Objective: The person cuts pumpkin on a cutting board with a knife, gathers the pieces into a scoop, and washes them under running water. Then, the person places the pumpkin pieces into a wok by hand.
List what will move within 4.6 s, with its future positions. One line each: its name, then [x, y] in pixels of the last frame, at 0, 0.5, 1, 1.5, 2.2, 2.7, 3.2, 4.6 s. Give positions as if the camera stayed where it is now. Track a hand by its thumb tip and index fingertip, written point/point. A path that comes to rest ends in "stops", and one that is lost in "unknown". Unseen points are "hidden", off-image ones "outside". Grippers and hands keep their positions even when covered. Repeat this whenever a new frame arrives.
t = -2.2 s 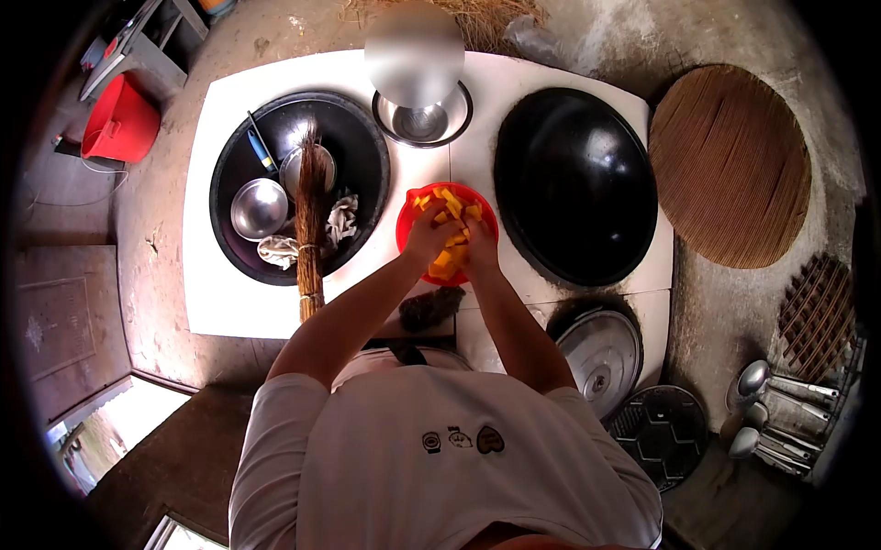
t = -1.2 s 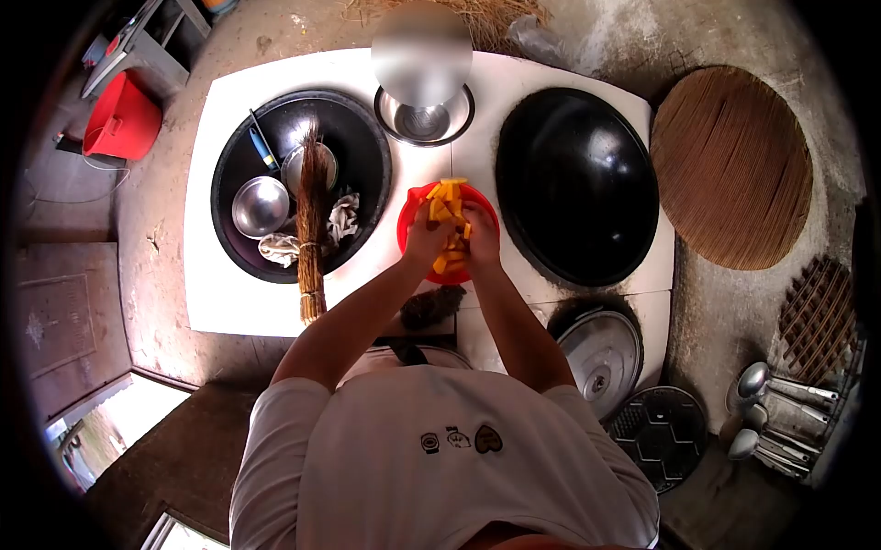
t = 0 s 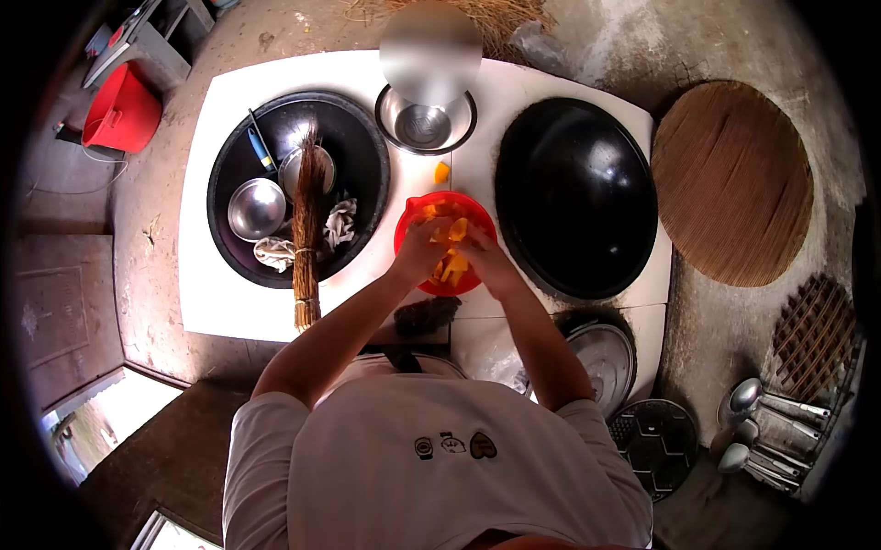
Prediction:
orange pumpkin pieces: [447, 243] [447, 239] [450, 239] [443, 245] [443, 245] [463, 216] [468, 215] [442, 244]
single pumpkin chunk: [442, 173] [441, 176] [484, 195] hidden hidden hidden hidden hidden
left hand: [447, 248]/[450, 228] [412, 256]/[413, 241] [430, 241]/[422, 218] [440, 218]/[436, 224] [441, 215]/[444, 219] [451, 215]/[459, 211] [451, 215]/[458, 207] [452, 233]/[435, 216]
right hand: [460, 236]/[457, 229] [445, 174]/[435, 164] [481, 205]/[491, 190] [454, 219]/[457, 209] [459, 215]/[459, 212] [472, 223]/[463, 216] [467, 223]/[466, 210] [448, 218]/[451, 213]

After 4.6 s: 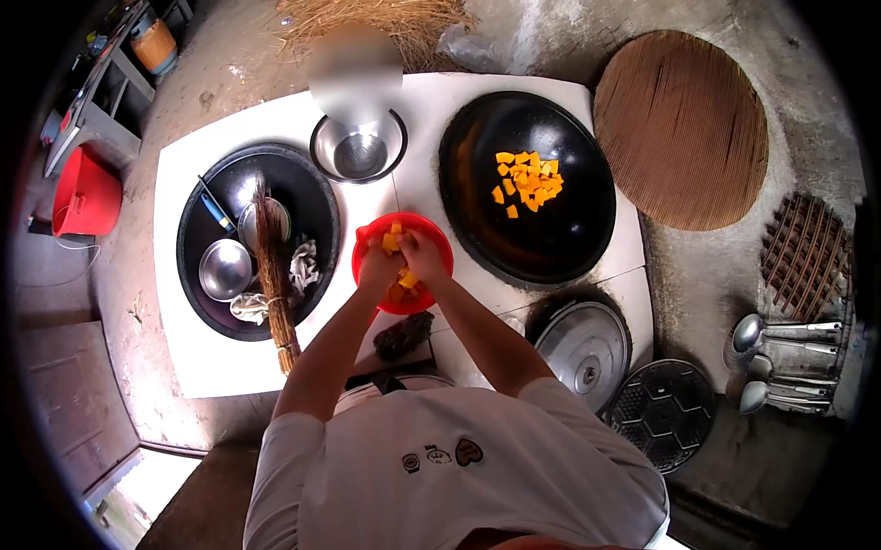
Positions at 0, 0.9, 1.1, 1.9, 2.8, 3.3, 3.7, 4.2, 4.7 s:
orange pumpkin pieces: [399, 264] [409, 264] [405, 266] [404, 269] [407, 260] [407, 269] [403, 269] [403, 268] [412, 235]
left hand: [406, 252]/[388, 239] [406, 252]/[402, 236] [391, 254]/[395, 227] [396, 248]/[401, 241] [390, 254]/[395, 233] [396, 264]/[388, 239] [388, 248]/[391, 235] [396, 243]/[395, 247] [404, 243]/[398, 233]
right hand: [400, 238]/[403, 232] [413, 245]/[404, 242] [406, 246]/[400, 237] [415, 242]/[409, 240] [414, 238]/[405, 231] [409, 240]/[404, 239] [395, 238]/[390, 233] [411, 243]/[397, 248] [431, 238]/[415, 232]

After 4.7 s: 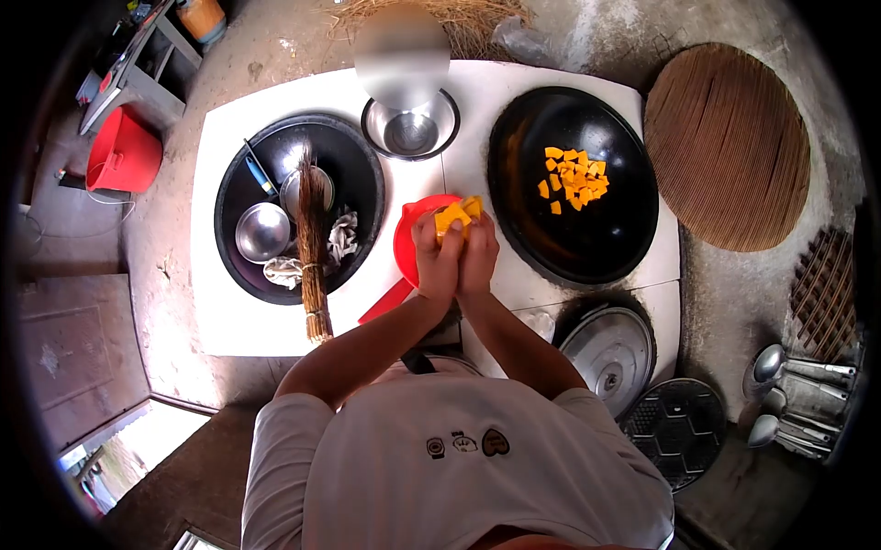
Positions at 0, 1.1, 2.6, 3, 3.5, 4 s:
orange pumpkin pieces: [456, 217] [575, 187] stops
left hand: [449, 222]/[444, 212] [510, 199]/[507, 203] [440, 246]/[444, 242] [446, 243]/[439, 239] [440, 252]/[436, 233] [575, 200]/[563, 170]
right hand: [476, 220]/[461, 213] [596, 215]/[591, 209] [443, 244]/[436, 244] [447, 238]/[428, 239] [457, 245]/[444, 239] [612, 226]/[593, 206]

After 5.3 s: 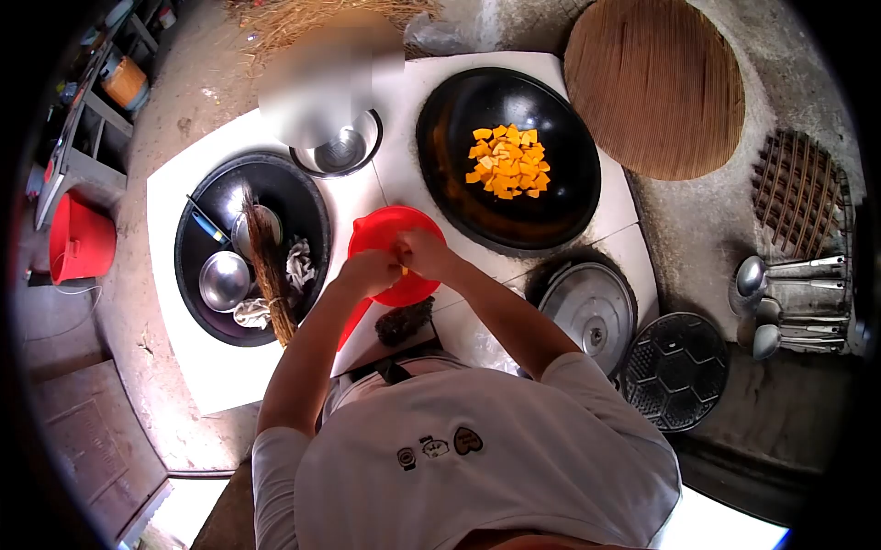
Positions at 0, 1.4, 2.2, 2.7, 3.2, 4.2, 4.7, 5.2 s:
red plastic scoop: [396, 256] [396, 256] [400, 255] [406, 250] [294, 254] [180, 277] [194, 246] [166, 262]
left hand: [394, 272]/[391, 274] [406, 262]/[393, 233] [371, 315]/[363, 313] [384, 324]/[386, 311] [298, 354]/[298, 346] [192, 334]/[193, 327] [187, 333]/[163, 302] [180, 328]/[173, 308]
right hand: [400, 256]/[394, 253] [439, 220]/[416, 217] [393, 276]/[396, 272] [383, 281]/[381, 278] [366, 285]/[363, 279] [280, 350]/[276, 345] [304, 333]/[302, 327] [354, 325]/[350, 316]

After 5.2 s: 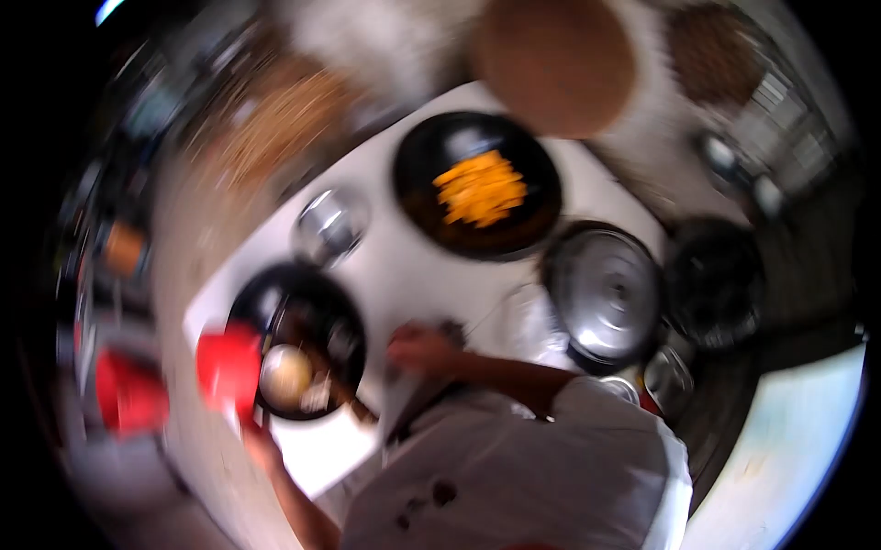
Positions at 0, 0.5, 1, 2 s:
red plastic scoop: [229, 366] [258, 329] [298, 289] [284, 343]
left hand: [255, 413]/[245, 399] [279, 386]/[283, 373] [325, 354]/[300, 338] [305, 398]/[311, 392]
right hand: [404, 357]/[398, 351] [489, 251]/[489, 241] [730, 175]/[727, 175] [521, 279]/[512, 280]

